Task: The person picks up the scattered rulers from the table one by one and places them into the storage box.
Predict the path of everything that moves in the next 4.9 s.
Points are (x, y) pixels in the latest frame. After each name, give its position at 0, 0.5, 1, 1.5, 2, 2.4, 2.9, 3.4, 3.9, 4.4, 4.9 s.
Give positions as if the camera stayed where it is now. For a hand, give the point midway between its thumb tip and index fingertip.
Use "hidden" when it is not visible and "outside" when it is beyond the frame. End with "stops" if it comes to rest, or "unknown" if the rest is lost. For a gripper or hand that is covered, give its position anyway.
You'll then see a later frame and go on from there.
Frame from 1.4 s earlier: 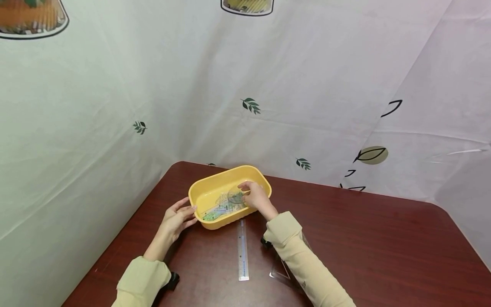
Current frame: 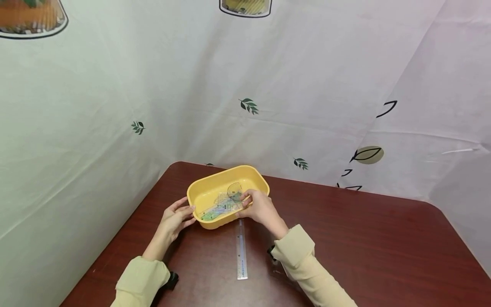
clear straight ruler: (241, 250) (241, 250) (242, 251) (246, 254) (247, 255) (247, 256) (248, 261) (244, 259) (237, 232) (229, 204) (225, 207)
right hand: (234, 211) (238, 225) (238, 234) (239, 234) (240, 238) (239, 239) (238, 234) (236, 227) (240, 201) (242, 189) (236, 191)

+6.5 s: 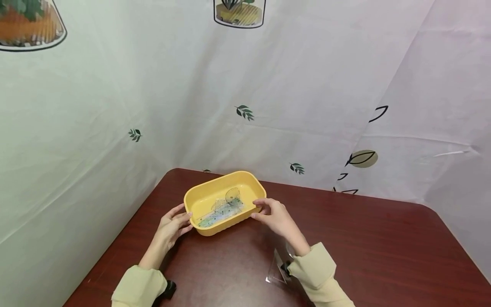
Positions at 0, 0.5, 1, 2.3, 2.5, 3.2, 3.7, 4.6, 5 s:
clear semicircular protractor: (292, 248) (292, 248) (295, 246) (297, 244) (296, 244) (289, 237) (274, 212) (236, 198) (234, 201)
right hand: (250, 211) (270, 228) (287, 242) (296, 245) (296, 243) (291, 230) (277, 204) (242, 189) (238, 194)

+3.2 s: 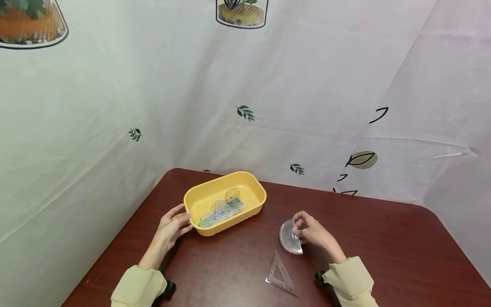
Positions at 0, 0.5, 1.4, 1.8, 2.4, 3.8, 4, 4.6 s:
clear semicircular protractor: (290, 237) (275, 213) (236, 198) (234, 201) (231, 207) stops
right hand: (292, 230) (278, 205) (242, 190) (238, 194) (234, 198) (261, 219) (267, 232) (273, 260)

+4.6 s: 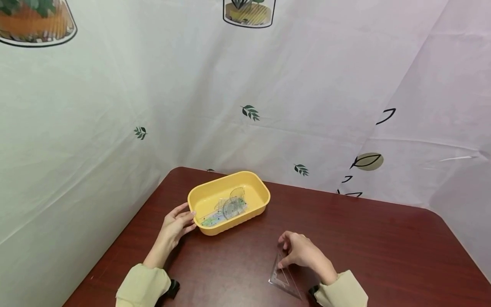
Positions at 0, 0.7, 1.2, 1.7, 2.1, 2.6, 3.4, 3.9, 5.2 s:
yellow plastic storage box: (229, 203) (229, 203) (229, 203) (229, 203) (229, 203) (229, 203) (228, 203) (231, 203) (244, 206)
clear triangular set square: (282, 275) (282, 275) (282, 276) (276, 271) (261, 243) (235, 206) (228, 215) stops
left hand: (186, 210) (185, 209) (186, 209) (186, 209) (185, 210) (185, 210) (186, 209) (187, 209) (200, 209)
right hand: (277, 260) (277, 269) (280, 270) (274, 252) (259, 222) (248, 193) (259, 189) (266, 196) (280, 206)

